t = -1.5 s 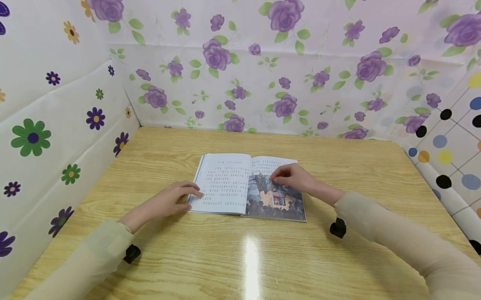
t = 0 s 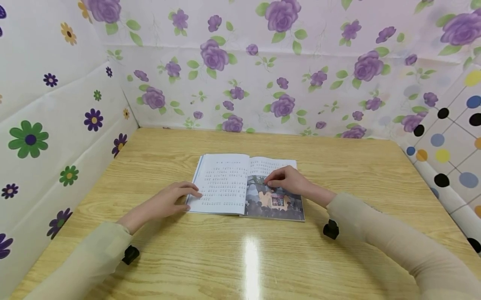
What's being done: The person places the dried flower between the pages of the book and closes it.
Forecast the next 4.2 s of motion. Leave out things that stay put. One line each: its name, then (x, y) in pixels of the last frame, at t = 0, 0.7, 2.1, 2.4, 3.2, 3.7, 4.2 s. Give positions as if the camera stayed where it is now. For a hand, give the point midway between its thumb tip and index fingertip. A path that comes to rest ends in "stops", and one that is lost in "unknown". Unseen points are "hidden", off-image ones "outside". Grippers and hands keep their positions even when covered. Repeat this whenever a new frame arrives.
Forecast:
left hand: (194, 200) (194, 200) (198, 201) (198, 197) (194, 193) (192, 194) (192, 183)
right hand: (263, 183) (263, 182) (283, 180) (294, 192) (296, 198) stops

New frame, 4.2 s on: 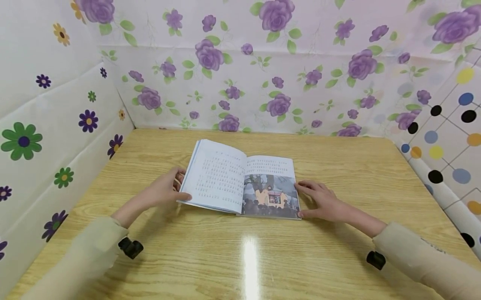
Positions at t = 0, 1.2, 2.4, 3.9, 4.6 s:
illustrated paperback book: (243, 182) (247, 181) (264, 183) (269, 188) (268, 188)
left hand: (188, 183) (219, 143) (263, 138) (288, 158) (287, 162)

